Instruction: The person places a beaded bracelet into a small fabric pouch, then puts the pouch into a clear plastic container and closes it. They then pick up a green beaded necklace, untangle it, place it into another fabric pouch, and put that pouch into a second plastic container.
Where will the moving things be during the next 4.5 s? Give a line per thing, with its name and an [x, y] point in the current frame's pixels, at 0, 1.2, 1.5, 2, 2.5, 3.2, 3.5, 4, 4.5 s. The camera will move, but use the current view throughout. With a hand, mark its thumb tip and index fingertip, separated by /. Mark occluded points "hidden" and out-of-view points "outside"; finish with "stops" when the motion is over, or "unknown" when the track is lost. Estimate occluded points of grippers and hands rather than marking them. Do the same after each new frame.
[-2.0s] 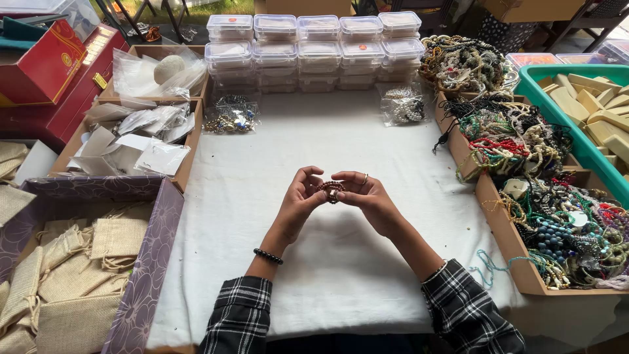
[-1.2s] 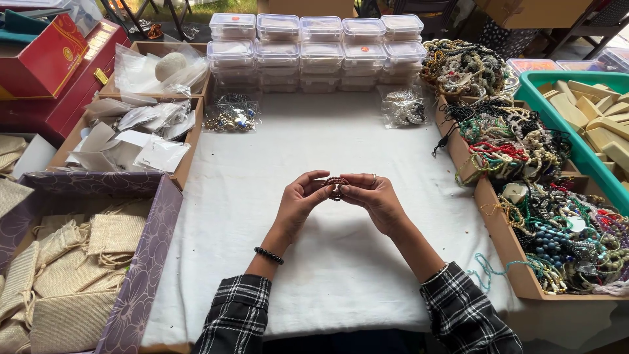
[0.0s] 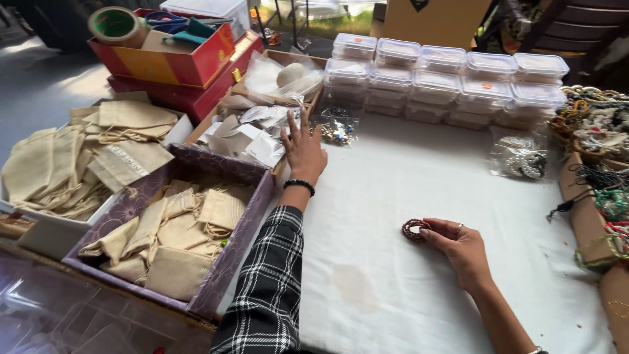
brown beaded bracelet: [416, 230] [420, 230] [428, 233] [431, 223] [430, 228] hidden hidden hidden hidden
small beige fabric pouch: hidden [243, 115] [382, 205] [412, 213] [408, 214] [435, 232] [425, 223] [433, 227] [431, 238]
left hand: [319, 152]/[314, 127] [278, 136]/[276, 136] [414, 226]/[409, 221] [421, 224]/[422, 220] [432, 224]/[433, 221] [461, 254]/[461, 223] [434, 224]/[437, 210] [432, 230]/[435, 223] [418, 209]/[435, 224]
right hand: [426, 233]/[426, 220] [429, 232]/[429, 222] [437, 232]/[435, 224] [444, 225]/[437, 218] [438, 229]/[430, 223] [442, 238]/[444, 221] [448, 236]/[444, 214] [452, 225]/[449, 216] [446, 239]/[437, 232]

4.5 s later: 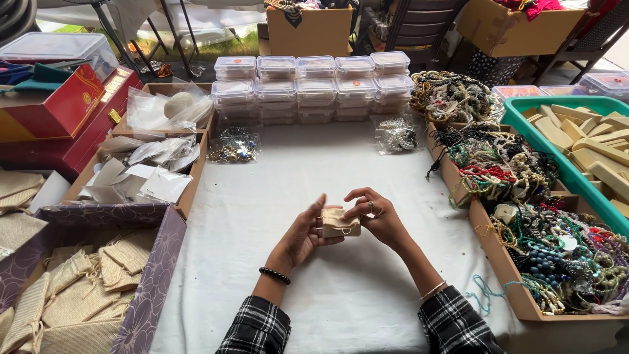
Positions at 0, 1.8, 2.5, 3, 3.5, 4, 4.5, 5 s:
small beige fabric pouch: [340, 223] [347, 210] [367, 210] [354, 256] [373, 276] [341, 214] [325, 223] [326, 230]
clear plastic container with hinged lid: hidden hidden [319, 210] [323, 230] [326, 240] [330, 242] [331, 244] [336, 248]
right hand: [353, 220]/[343, 217] [355, 209]/[354, 203] [376, 207]/[374, 206] [366, 253]/[355, 248] [382, 265]/[372, 261] [353, 214]/[353, 208] [337, 230]/[338, 228] [336, 236]/[335, 232]

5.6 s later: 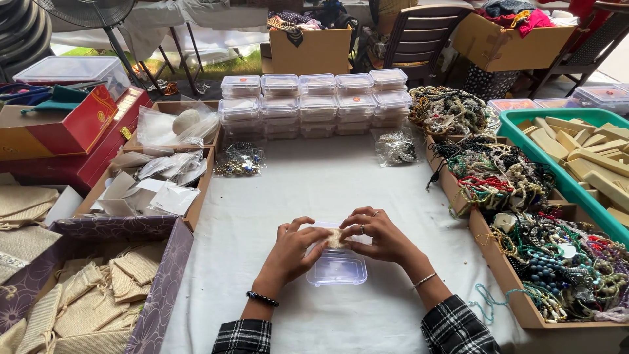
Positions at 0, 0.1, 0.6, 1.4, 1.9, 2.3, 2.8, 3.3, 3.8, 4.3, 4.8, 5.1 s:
clear plastic container with hinged lid: [336, 254] [336, 254] [333, 239] [336, 244] [335, 241] [338, 238] [335, 236] [338, 236] [339, 237] [338, 224] stops
left hand: [326, 247]/[327, 238] [306, 241]/[321, 229] [325, 261]/[319, 220] [329, 275]/[327, 234] [332, 262]/[326, 230] [323, 241]/[320, 218] [325, 230]/[313, 214] [313, 223]/[317, 216] [320, 229]/[318, 221] [322, 237]/[321, 214] stops
right hand: [346, 249]/[343, 243] [345, 250]/[344, 246] [365, 256]/[348, 210] [361, 232]/[359, 230] [365, 223]/[356, 234] [366, 223]/[366, 234] [355, 229]/[354, 221] [355, 235]/[353, 220] [358, 233]/[355, 213] [361, 222]/[359, 210] stops

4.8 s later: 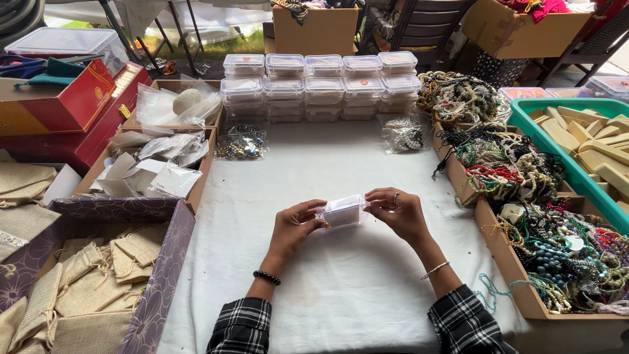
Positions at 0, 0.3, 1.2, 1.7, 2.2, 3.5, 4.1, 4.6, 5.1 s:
clear plastic container with hinged lid: [343, 211] [342, 211] [342, 213] [341, 214] [337, 212] [302, 196] [297, 183] [295, 141] [251, 72]
left hand: [326, 223]/[326, 203] [328, 224]/[327, 203] [329, 224]/[329, 205] [328, 223]/[329, 206] [327, 221]/[319, 200] [301, 212]/[289, 189] [311, 213]/[301, 189] [307, 162]/[300, 141] [247, 89]/[250, 87]
right hand: [367, 208]/[366, 199] [366, 207]/[365, 196] [364, 206]/[360, 196] [364, 206]/[362, 201] [360, 210]/[358, 196] [342, 229]/[337, 220] [340, 230]/[339, 226] stops

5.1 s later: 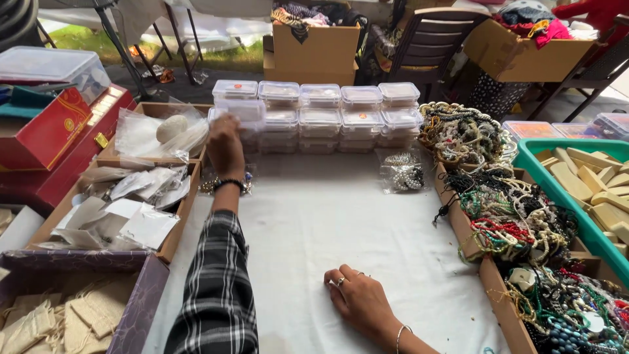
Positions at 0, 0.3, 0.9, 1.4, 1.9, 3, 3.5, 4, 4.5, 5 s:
clear plastic container with hinged lid: [239, 114] [222, 107] [233, 108] [232, 118] stops
green beaded necklace: hidden hidden hidden hidden hidden [338, 194] [326, 253] [333, 253] [299, 235] [319, 242]
left hand: [236, 124]/[239, 122] [219, 120]/[216, 112] [216, 128]/[218, 111] [233, 203]/[235, 202] [303, 260]/[305, 255] [286, 243]/[316, 233] [279, 260]/[288, 240] [322, 259]/[316, 234] [284, 258]/[279, 244] [296, 263]/[291, 258]
right hand: [332, 289]/[330, 284] [331, 288]/[328, 281] [331, 287]/[331, 282] [335, 289]/[333, 285] [458, 206]/[464, 197] [397, 148]/[389, 148] [377, 246]/[375, 242] [330, 267]/[326, 242] [378, 252]/[376, 236] [361, 256]/[357, 247]

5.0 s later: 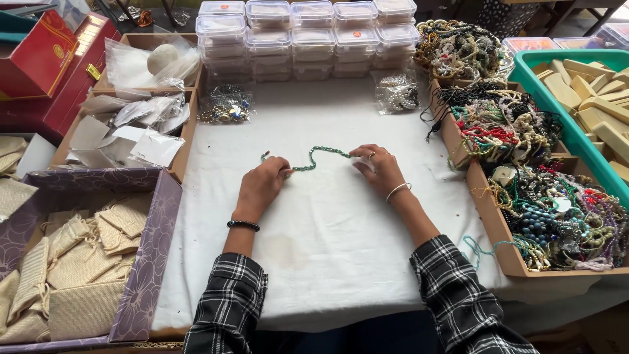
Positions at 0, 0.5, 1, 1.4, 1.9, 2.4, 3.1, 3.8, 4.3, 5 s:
green beaded necklace: [313, 154] [326, 158] [298, 178] [297, 179] [314, 162] [315, 163] stops
left hand: [292, 173]/[287, 170] [269, 173]/[266, 168] [258, 168]/[251, 158] [250, 168]/[234, 172] [247, 168]/[249, 151] [257, 161]/[255, 160] [317, 169]/[320, 164] [317, 169]/[316, 160] [318, 172]/[315, 160] [321, 173]/[316, 168]
right hand: [351, 166]/[348, 159] [388, 143]/[386, 145] [375, 148]/[376, 142] [341, 160]/[347, 159] [387, 131]/[381, 136] [372, 137]/[367, 139] [330, 168]/[327, 162] [327, 172]/[325, 166] [326, 173]/[325, 168] [331, 161]/[328, 175]

